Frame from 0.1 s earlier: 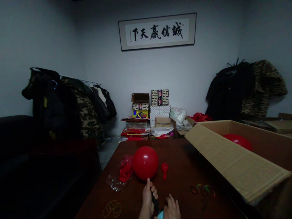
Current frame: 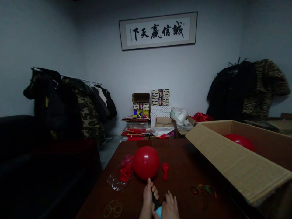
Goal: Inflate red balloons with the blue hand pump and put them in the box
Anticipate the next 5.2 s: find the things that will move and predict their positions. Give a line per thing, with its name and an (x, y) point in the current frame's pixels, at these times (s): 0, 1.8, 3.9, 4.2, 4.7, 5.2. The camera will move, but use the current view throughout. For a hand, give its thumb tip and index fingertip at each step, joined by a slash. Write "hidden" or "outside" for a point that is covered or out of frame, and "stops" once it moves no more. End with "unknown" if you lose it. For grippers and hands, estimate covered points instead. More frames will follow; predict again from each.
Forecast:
blue and black hand pump: (159, 211) (159, 210) (165, 210) outside outside (163, 207)
left hand: (149, 177)/(152, 186) (149, 177)/(152, 187) (154, 176)/(158, 185) stops
right hand: (159, 209)/(162, 206) (158, 211)/(161, 203) (163, 208)/(167, 203) (170, 218)/(171, 216) unknown

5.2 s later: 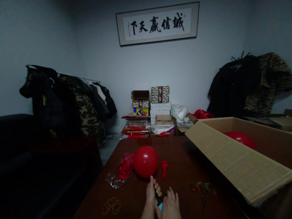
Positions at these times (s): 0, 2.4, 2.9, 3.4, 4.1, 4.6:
inflated red balloon: (146, 162) (146, 163) (145, 163) (146, 161) (149, 162) (146, 149)
blue and black hand pump: (161, 206) (163, 214) (162, 214) (160, 206) (163, 210) (169, 207)
left hand: (151, 175)/(155, 184) (152, 176)/(155, 185) (152, 176)/(155, 185) (151, 175)/(155, 183) (153, 173)/(156, 182) (150, 153)/(152, 161)

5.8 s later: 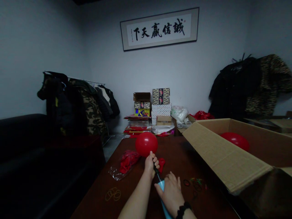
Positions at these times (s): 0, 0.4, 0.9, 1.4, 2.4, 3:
inflated red balloon: (146, 144) (138, 142) (139, 147) (152, 151) (135, 148) (146, 143)
blue and black hand pump: (162, 189) (163, 194) (163, 200) (162, 196) (164, 207) (162, 191)
left hand: (152, 150)/(154, 157) (145, 143)/(147, 150) (146, 149)/(148, 156) (153, 158)/(155, 166) (143, 149)/(144, 155) (152, 152)/(153, 160)
right hand: (158, 184)/(163, 180) (159, 193)/(164, 189) (160, 197)/(164, 192) (157, 185)/(163, 182) (160, 207)/(165, 198) (155, 177)/(160, 176)

